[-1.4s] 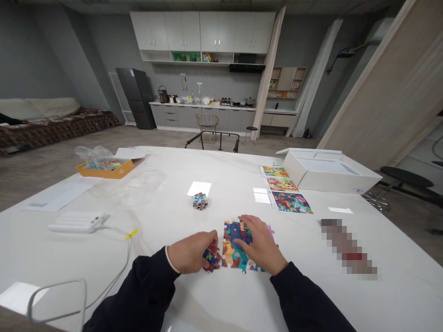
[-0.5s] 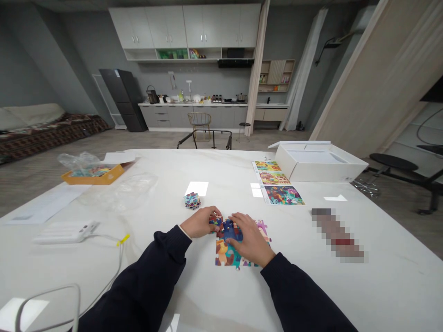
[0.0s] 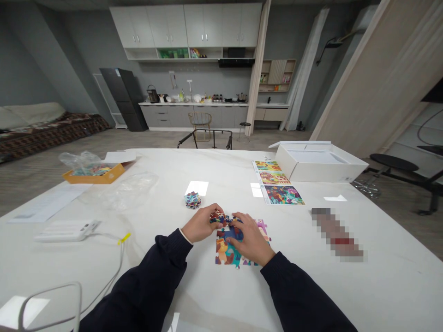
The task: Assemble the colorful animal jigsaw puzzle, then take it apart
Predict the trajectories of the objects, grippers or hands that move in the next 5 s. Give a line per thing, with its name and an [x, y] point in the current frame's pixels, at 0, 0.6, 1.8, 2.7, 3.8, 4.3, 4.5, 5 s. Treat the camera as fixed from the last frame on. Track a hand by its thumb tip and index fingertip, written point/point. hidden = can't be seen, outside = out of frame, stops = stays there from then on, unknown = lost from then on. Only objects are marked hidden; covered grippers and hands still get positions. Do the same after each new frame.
stack of colorful puzzle pieces: [217, 218] [216, 233] [213, 240] [221, 229] [227, 221] [225, 219] [227, 233] [228, 230]
colorful animal jigsaw puzzle: [236, 246] [236, 246] [236, 246] [236, 246] [246, 250] [246, 255] [246, 252] [242, 245]
left hand: [221, 226]/[223, 216] [219, 242]/[219, 234] [222, 253]/[217, 243] [229, 242]/[230, 229] [234, 230]/[234, 219] [235, 230]/[231, 218] [236, 246]/[232, 233] [234, 243]/[238, 221]
right hand: [229, 240]/[227, 226] [227, 246]/[227, 233] [227, 252]/[227, 247] [240, 230]/[238, 221] [248, 231]/[236, 219] [236, 240]/[236, 238] [241, 235]/[237, 234] [236, 261]/[234, 232]

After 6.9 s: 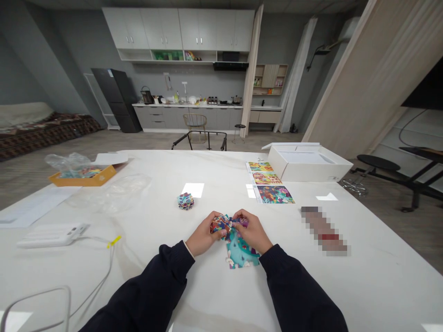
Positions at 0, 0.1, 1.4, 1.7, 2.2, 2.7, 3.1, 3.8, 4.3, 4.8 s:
stack of colorful puzzle pieces: [221, 224] [221, 223] [229, 232] [222, 230] [222, 230] [216, 221] [216, 221] [214, 218] [215, 222] [217, 224]
colorful animal jigsaw puzzle: [241, 250] [239, 251] [232, 256] [232, 256] [232, 256] [232, 256] [232, 256] [232, 256] [230, 252] [231, 245]
left hand: [230, 231]/[224, 221] [229, 230]/[223, 220] [231, 237]/[236, 230] [232, 239]/[229, 227] [232, 239]/[228, 223] [227, 227]/[219, 208] [225, 225]/[223, 214] [223, 221]/[217, 207] [224, 226]/[220, 213] [226, 232]/[222, 215]
right hand: [235, 223]/[234, 221] [235, 223]/[232, 221] [237, 237]/[234, 235] [242, 233]/[232, 220] [233, 222]/[236, 212] [228, 232]/[231, 222] [235, 222]/[237, 212] [229, 226]/[232, 213] [233, 247]/[234, 233] [231, 227]/[231, 218]

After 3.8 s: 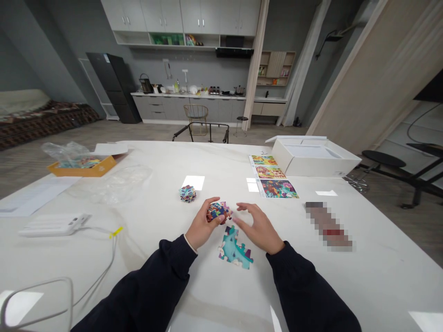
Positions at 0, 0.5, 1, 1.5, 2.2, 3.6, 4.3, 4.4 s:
stack of colorful puzzle pieces: [217, 212] [218, 216] [220, 218] [219, 218] [222, 219] [235, 228] [241, 227] [242, 228]
colorful animal jigsaw puzzle: [235, 250] [234, 246] [236, 240] [238, 238] [242, 244] hidden hidden hidden
left hand: [227, 215]/[220, 200] [228, 220]/[223, 206] [231, 226]/[226, 208] [228, 224]/[226, 214] [229, 224]/[227, 210] [238, 229]/[238, 216] [239, 233]/[246, 220] [240, 232]/[247, 221]
right hand: [233, 220]/[236, 207] [236, 241]/[237, 227] [235, 221]/[235, 212] [233, 239]/[236, 226] [249, 259]/[248, 238] [236, 213]/[228, 204] [250, 203]/[235, 215] [249, 203]/[236, 215]

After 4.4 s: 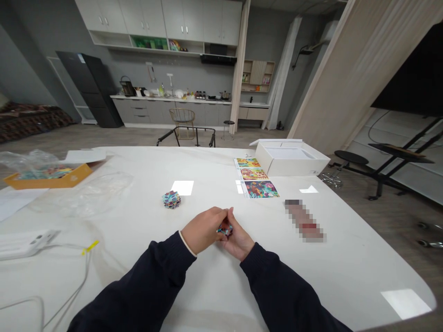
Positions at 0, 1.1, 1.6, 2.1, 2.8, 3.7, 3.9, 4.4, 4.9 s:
stack of colorful puzzle pieces: [224, 230] [226, 234] [223, 226] [221, 228] [233, 224] [234, 192] [239, 192] stops
left hand: [223, 234]/[229, 222] [227, 242]/[237, 202] [222, 237]/[227, 205] [221, 238]/[231, 211] [225, 231]/[237, 222] [231, 202]/[236, 193] [234, 199]/[238, 193] [234, 202]/[239, 193] [232, 203]/[240, 189]
right hand: [230, 205]/[219, 217] [224, 213]/[221, 220] [232, 208]/[221, 212] [229, 207]/[215, 218] [243, 203]/[228, 213] [250, 204]/[237, 208] [249, 204]/[238, 208] [244, 204]/[235, 207] [241, 203]/[234, 207]

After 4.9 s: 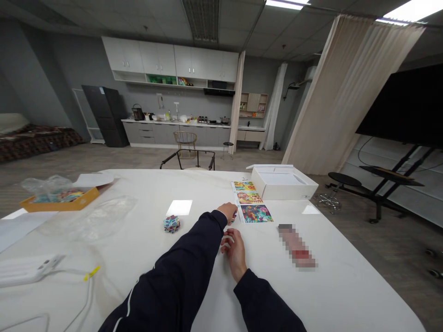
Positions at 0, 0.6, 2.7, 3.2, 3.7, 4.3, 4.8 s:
light blue and purple puzzle piece: [172, 220] [172, 220] [169, 221] [170, 220] [171, 222] [205, 258] [211, 287]
left hand: [229, 227]/[237, 213] [184, 238]/[185, 241] [169, 226]/[169, 221] [169, 226]/[169, 220] [169, 227]/[169, 221] [196, 267]/[199, 248] [203, 298]/[209, 276]
right hand: [236, 229]/[229, 233] [222, 233]/[222, 240] unknown

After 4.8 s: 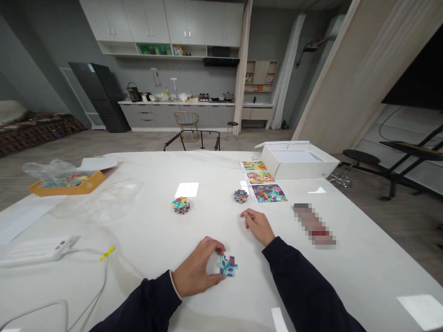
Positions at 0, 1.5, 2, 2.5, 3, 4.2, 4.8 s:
light blue and purple puzzle piece: [227, 266] [228, 269] [228, 269] [226, 267] [225, 266] [216, 258] [217, 260]
teal and yellow puzzle piece: [181, 203] [204, 225] [234, 254] [234, 245] [234, 242] [233, 258] [232, 260]
left hand: [220, 275]/[225, 256] [204, 231]/[202, 220] [234, 267]/[230, 250] [220, 279]/[220, 255] [217, 278]/[219, 258] [216, 270]/[221, 258] [217, 270]/[221, 260]
right hand: [245, 213]/[241, 218] [236, 225]/[238, 229] [230, 249]/[233, 243] [231, 239]/[235, 236] [230, 234]/[233, 232] [223, 252]/[231, 247] [223, 253]/[231, 247]

